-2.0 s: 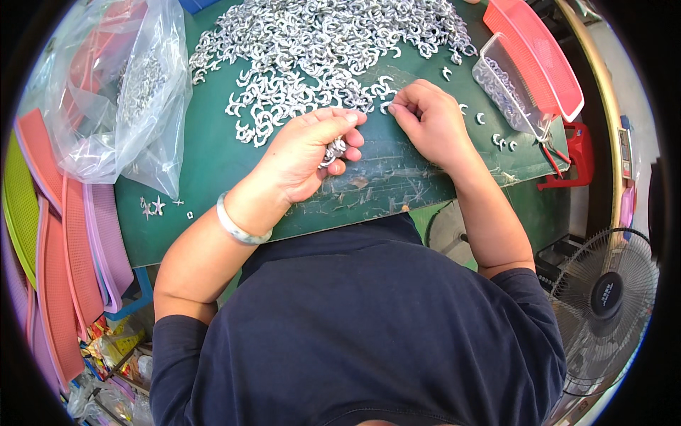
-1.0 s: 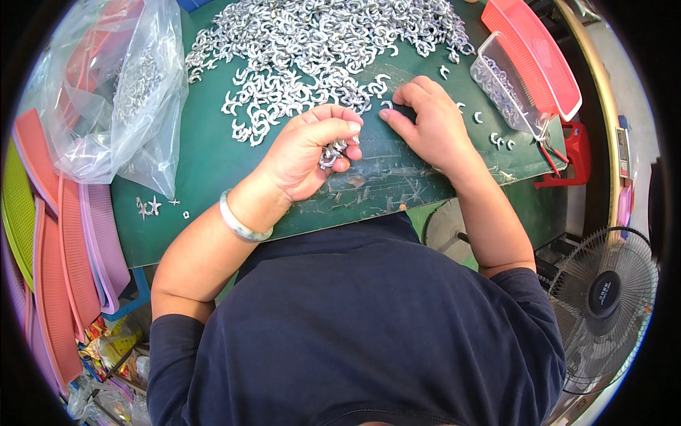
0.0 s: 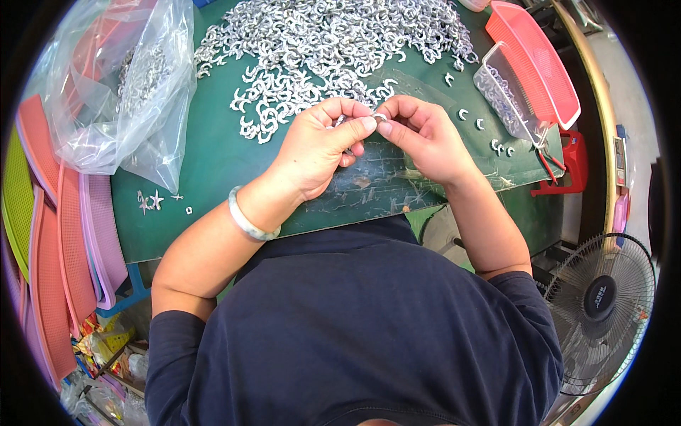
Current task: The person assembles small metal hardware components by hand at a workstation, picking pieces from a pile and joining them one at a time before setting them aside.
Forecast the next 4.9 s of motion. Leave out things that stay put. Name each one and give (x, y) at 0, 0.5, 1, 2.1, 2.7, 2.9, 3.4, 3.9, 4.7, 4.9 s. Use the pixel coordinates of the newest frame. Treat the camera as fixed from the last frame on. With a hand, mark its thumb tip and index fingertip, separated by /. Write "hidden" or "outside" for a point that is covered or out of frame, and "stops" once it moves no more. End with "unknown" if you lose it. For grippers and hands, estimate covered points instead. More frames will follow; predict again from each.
bunch of silver crescent pieces: (345, 149) (337, 124) (336, 125) hidden hidden hidden hidden hidden hidden hidden
silver crescent piece: hidden hidden hidden hidden (363, 117) (363, 117) (358, 118) (359, 109) (343, 99) (336, 95)
left hand: (372, 121)/(370, 118) (371, 122)/(370, 123) (369, 124)/(371, 119) (122, 61)/(117, 46) (350, 132)/(355, 116) (339, 133)/(345, 120) (345, 126)/(351, 109) (354, 115)/(348, 111) (337, 101)/(347, 102) (328, 94)/(338, 99)
right hand: (379, 124)/(375, 123) (386, 125)/(377, 121) (383, 129)/(376, 126) (377, 119)/(372, 108) (378, 135)/(375, 127) (382, 131)/(379, 122) (370, 123)/(369, 115) (367, 109)/(366, 97) (371, 112)/(375, 110) (364, 115)/(367, 109)

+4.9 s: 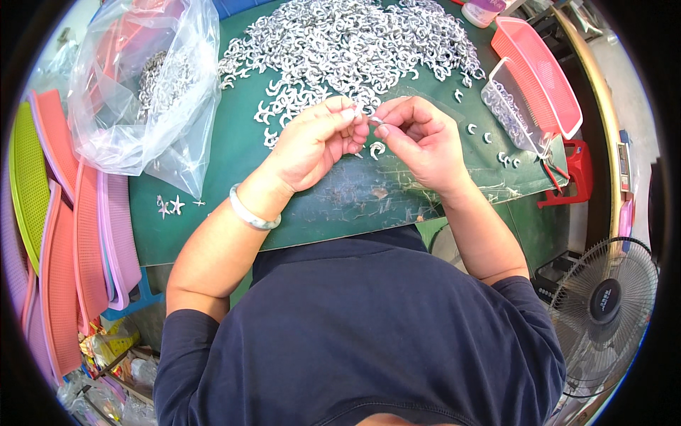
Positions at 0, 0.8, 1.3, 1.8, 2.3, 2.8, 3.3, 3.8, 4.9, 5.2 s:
silver crescent piece: (356, 111) (338, 117) (339, 123) (338, 139) hidden hidden hidden hidden hidden hidden
silver crescent piece: (376, 119) (365, 122) (361, 121) (361, 123) (362, 123) hidden hidden hidden hidden hidden
silver crescent piece: (358, 153) (358, 153) (358, 153) (358, 153) (358, 153) (359, 147) (365, 139) hidden hidden hidden
bunch of silver crescent pieces: hidden hidden hidden hidden hidden hidden hidden (329, 146) (350, 142) (349, 136)
left hand: (349, 109)/(358, 115) (334, 106)/(335, 127) (335, 109)/(340, 126) (348, 112)/(355, 119) (350, 114)/(354, 119) (337, 122)/(345, 116) (359, 147)/(361, 139) (345, 131)/(350, 123) (378, 147)/(379, 142) (371, 136)/(373, 137)
right hand: (382, 130)/(385, 125) (373, 127)/(376, 102) (369, 128)/(372, 103) (370, 130)/(368, 107) (373, 130)/(366, 110) (367, 156)/(368, 145) (378, 142)/(374, 137) (383, 154)/(384, 141) (389, 147)/(386, 119) (406, 144)/(405, 130)

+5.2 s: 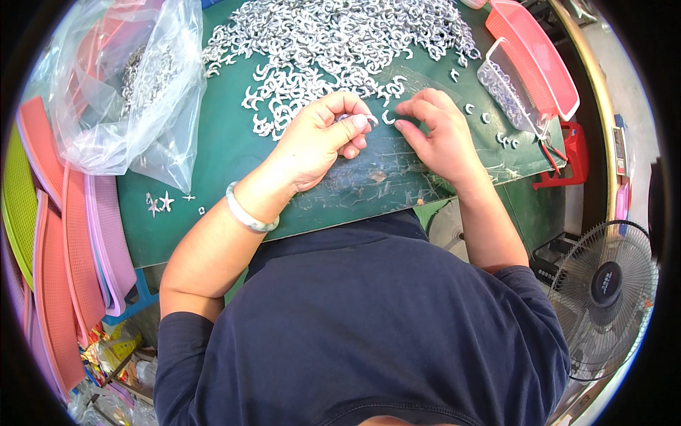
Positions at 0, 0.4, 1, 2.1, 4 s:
bunch of silver crescent pieces: (343, 118) (334, 133) (340, 126) (342, 128) hidden
left hand: (366, 117)/(368, 118) (348, 115)/(352, 111) (368, 132)/(371, 118) (375, 128)/(376, 128) (361, 111)/(368, 95)
right hand: (403, 125)/(401, 110) (394, 125)/(392, 117) (391, 123)/(392, 117) (389, 122)/(385, 117) (407, 93)/(402, 86)

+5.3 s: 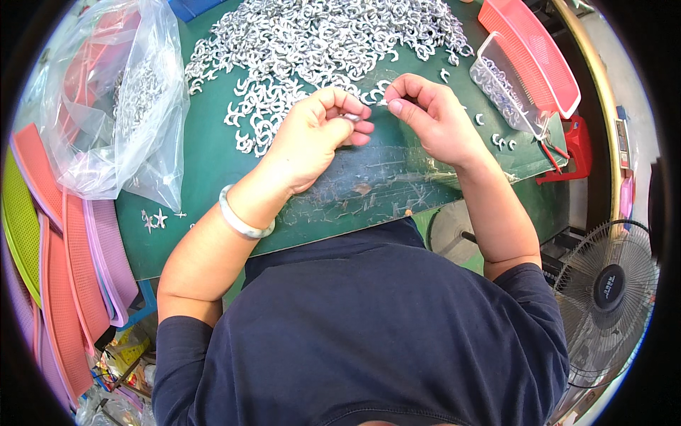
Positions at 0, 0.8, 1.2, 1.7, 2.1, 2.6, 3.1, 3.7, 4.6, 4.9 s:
bunch of silver crescent pieces: hidden (340, 140) (340, 139) (339, 144) (329, 140) (334, 147) (298, 130) (310, 127) (302, 138) (304, 142)
silver crescent piece: (383, 100) (381, 94) (355, 119) hidden hidden hidden hidden hidden hidden hidden
silver crescent piece: hidden (374, 95) (374, 95) (365, 108) (344, 127) hidden hidden hidden hidden hidden
silver crescent piece: hidden hidden hidden hidden hidden hidden (352, 98) (349, 121) hidden hidden
left hand: (357, 123)/(364, 109) (352, 111)/(365, 112) (349, 109)/(362, 117) (355, 107)/(365, 114) (336, 113)/(342, 113) (354, 107)/(359, 116) (303, 107)/(306, 103) (345, 127)/(338, 119) (317, 117)/(325, 111) (339, 132)/(344, 128)
right hand: (389, 104)/(384, 102) (385, 100)/(391, 94) (383, 102)/(380, 83) (373, 116)/(378, 108) (370, 106)/(372, 91) (367, 112)/(364, 102) (361, 100)/(360, 91) (358, 119)/(355, 109) (369, 136)/(366, 124) (363, 153)/(369, 138)

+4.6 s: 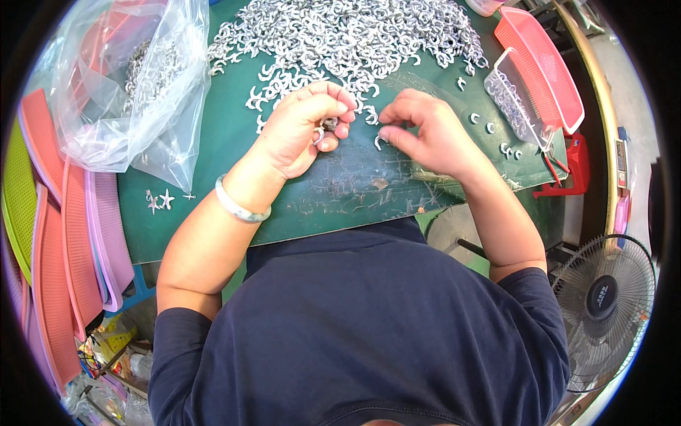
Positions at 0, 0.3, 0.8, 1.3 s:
bunch of silver crescent pieces: (325, 128) (326, 132) (329, 138) (332, 145)
silver crescent piece: (378, 142) (380, 138) (361, 127) hidden
left hand: (341, 109)/(350, 104) (361, 126)/(365, 123) (358, 130)/(361, 133) (355, 113)/(361, 123)
right hand: (388, 133)/(386, 121) (380, 149)/(387, 135) (378, 122)/(380, 109) (377, 120)/(378, 111)

